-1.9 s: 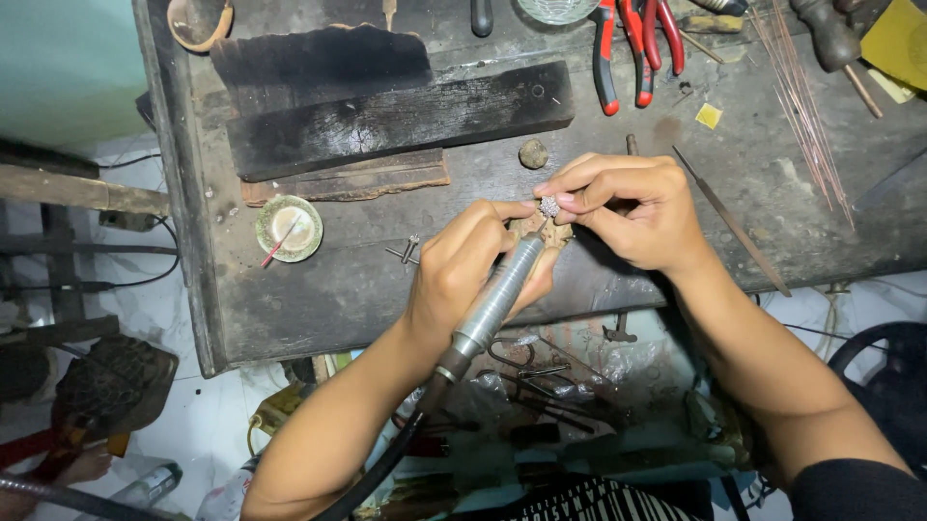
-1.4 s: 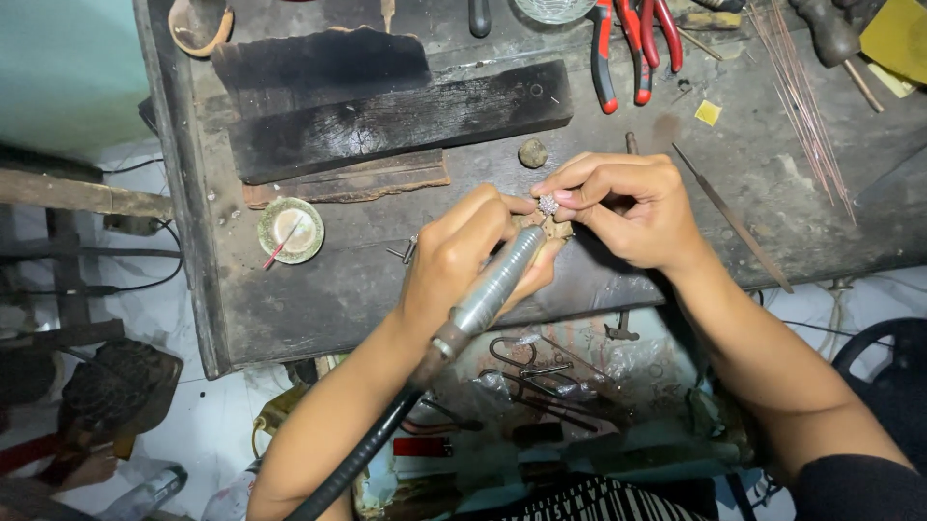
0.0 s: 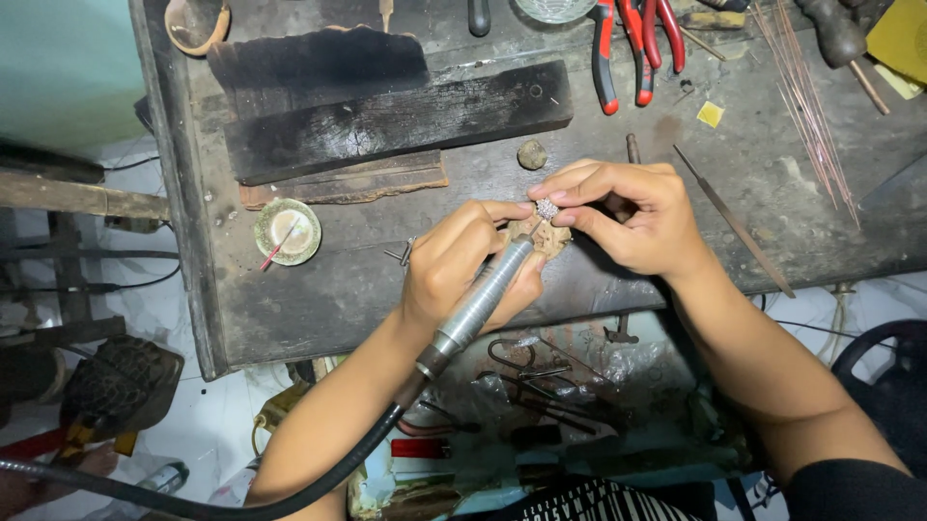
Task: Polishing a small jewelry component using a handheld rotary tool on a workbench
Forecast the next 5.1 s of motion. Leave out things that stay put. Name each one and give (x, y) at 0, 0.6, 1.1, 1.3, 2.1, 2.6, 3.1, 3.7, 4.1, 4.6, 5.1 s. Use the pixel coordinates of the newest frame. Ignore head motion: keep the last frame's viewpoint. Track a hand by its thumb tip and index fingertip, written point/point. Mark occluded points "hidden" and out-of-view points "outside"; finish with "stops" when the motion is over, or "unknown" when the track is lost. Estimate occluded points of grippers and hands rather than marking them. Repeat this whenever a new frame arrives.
silver flex-shaft rotary handpiece: (479, 302) (478, 300) (478, 289) (491, 293) (503, 290) (463, 293) (474, 296) (476, 295) (475, 288) (480, 271) (481, 276)
left hand: (538, 254)/(500, 266) (537, 252)/(497, 259) (537, 245)/(499, 251) (542, 254)/(501, 252) (548, 258)/(509, 251) (537, 252)/(494, 257) (536, 251)/(497, 258) (537, 251)/(499, 258) (543, 254)/(500, 250) (548, 244)/(502, 244) (550, 249)/(501, 252)
right hand: (547, 215)/(553, 208) (548, 213)/(555, 206) (548, 212)/(558, 213) (548, 211)/(558, 211) (548, 210)/(558, 213) (554, 201)/(556, 201) (551, 197)/(546, 200) (549, 198)/(543, 199) stops

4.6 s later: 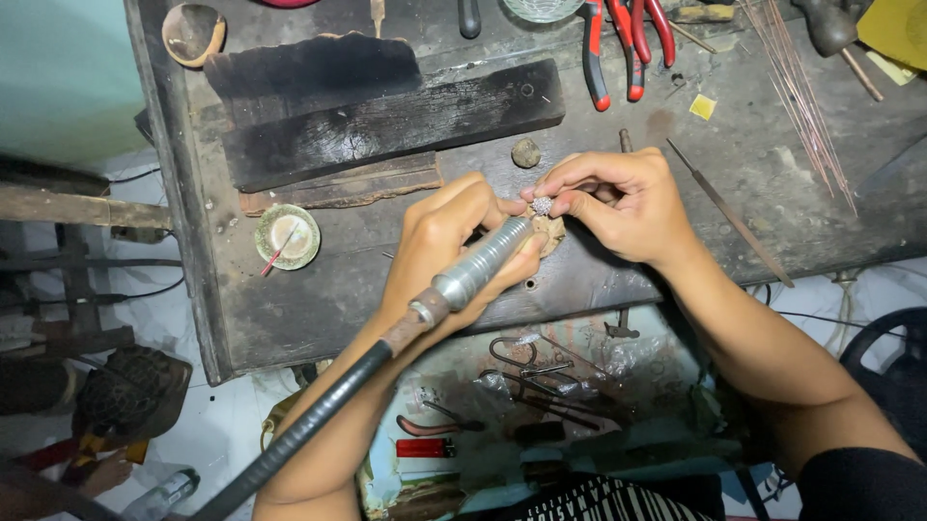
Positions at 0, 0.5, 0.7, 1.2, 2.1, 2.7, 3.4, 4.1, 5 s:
silver flex-shaft rotary handpiece: (475, 269) (477, 274) (479, 292) (452, 279) (460, 285) (493, 288) (463, 286) (467, 289) (486, 291)
left hand: (541, 240)/(496, 241) (543, 245)/(495, 250) (536, 248)/(500, 253) (522, 242)/(484, 250) (530, 242)/(491, 250) (548, 256)/(501, 254) (526, 243)/(487, 251) (532, 247)/(489, 253) (541, 252)/(503, 251)

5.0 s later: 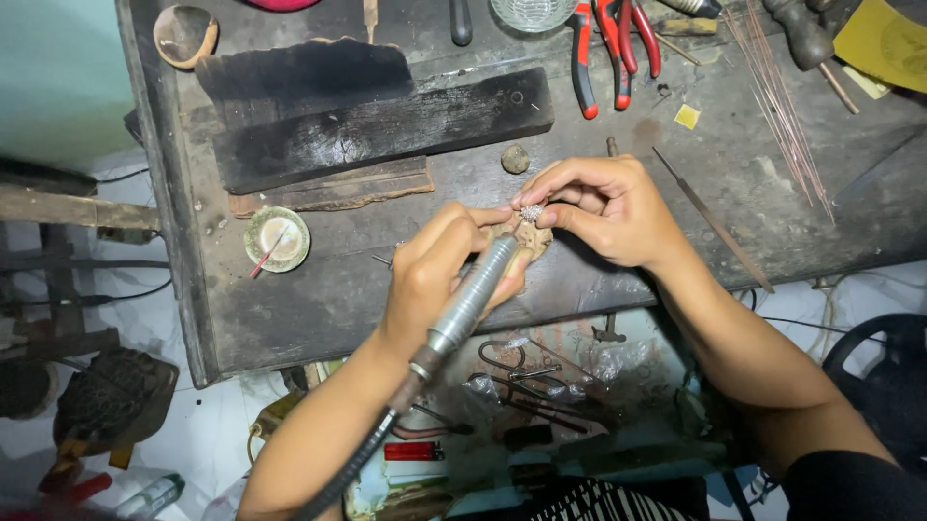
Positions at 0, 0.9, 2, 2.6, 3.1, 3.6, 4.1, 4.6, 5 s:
silver flex-shaft rotary handpiece: (472, 295) (450, 294) (459, 287) (468, 286) (466, 291) (469, 281) (424, 284) (455, 296) (457, 297)
left hand: (527, 257)/(489, 256) (518, 247)/(478, 261) (518, 248)/(481, 253) (526, 252)/(486, 248) (527, 256)/(488, 252) (530, 247)/(485, 248) (500, 245)/(462, 258) (513, 247)/(479, 259) (514, 249)/(482, 261)
right hand: (533, 218)/(528, 205) (536, 214)/(529, 198) (532, 216)/(541, 217) (535, 215)/(545, 218) (536, 214)/(545, 215) (535, 216)/(547, 215) (537, 207)/(529, 185) stops

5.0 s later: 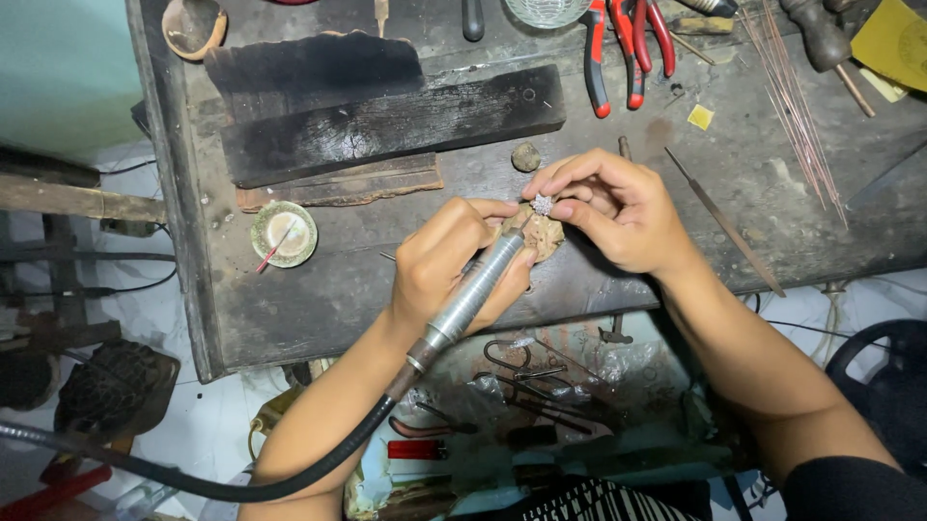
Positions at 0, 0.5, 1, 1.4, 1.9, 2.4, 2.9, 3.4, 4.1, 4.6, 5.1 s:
silver flex-shaft rotary handpiece: (469, 295) (480, 299) (480, 295) (472, 259) (485, 282) (471, 295) (468, 296) (472, 299) (479, 299) (464, 261) (479, 287)
left hand: (528, 248)/(495, 259) (534, 251)/(499, 262) (533, 245)/(502, 256) (540, 231)/(494, 243) (545, 246)/(505, 251) (532, 253)/(492, 260) (530, 249)/(492, 259) (533, 251)/(493, 258) (533, 248)/(495, 258) (538, 237)/(492, 243) (538, 251)/(496, 256)

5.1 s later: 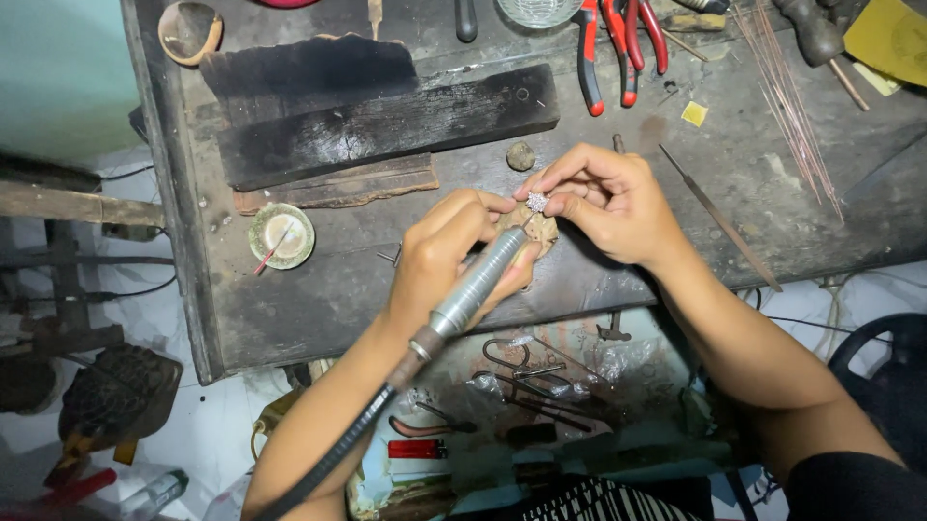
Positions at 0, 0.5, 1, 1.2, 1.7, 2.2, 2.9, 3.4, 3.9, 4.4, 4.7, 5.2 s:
silver flex-shaft rotary handpiece: (474, 285) (490, 290) (445, 280) (448, 276) (449, 281) (453, 285) (454, 284) (442, 246) (465, 280) (482, 287) (439, 277) (450, 281)
left hand: (532, 249)/(490, 254) (539, 249)/(494, 252) (520, 245)/(482, 250) (519, 240)/(481, 245) (516, 242)/(478, 249) (521, 243)/(480, 252) (519, 242)/(478, 251) (519, 226)/(478, 238) (528, 242)/(486, 248) (526, 241)/(487, 254) (515, 240)/(472, 249) (517, 241)/(479, 249)

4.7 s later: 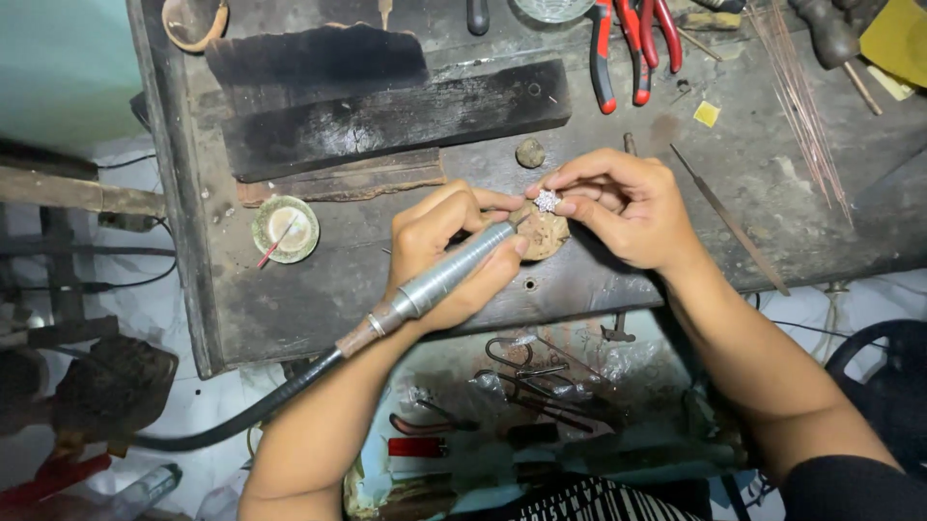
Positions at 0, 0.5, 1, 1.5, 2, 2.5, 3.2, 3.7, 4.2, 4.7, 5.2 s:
silver flex-shaft rotary handpiece: (448, 274) (459, 277) (462, 279) (467, 280) (480, 282) (486, 277) (471, 290) (470, 288) (476, 290) (477, 293) (477, 284)
right hand: (553, 200)/(549, 183) (548, 206)/(547, 185) (551, 208)/(549, 188) (551, 209)/(555, 196) (548, 209)/(553, 200) (551, 210)/(558, 201) (557, 200)/(552, 184) (551, 189)/(538, 179) (549, 195)/(540, 183) stops

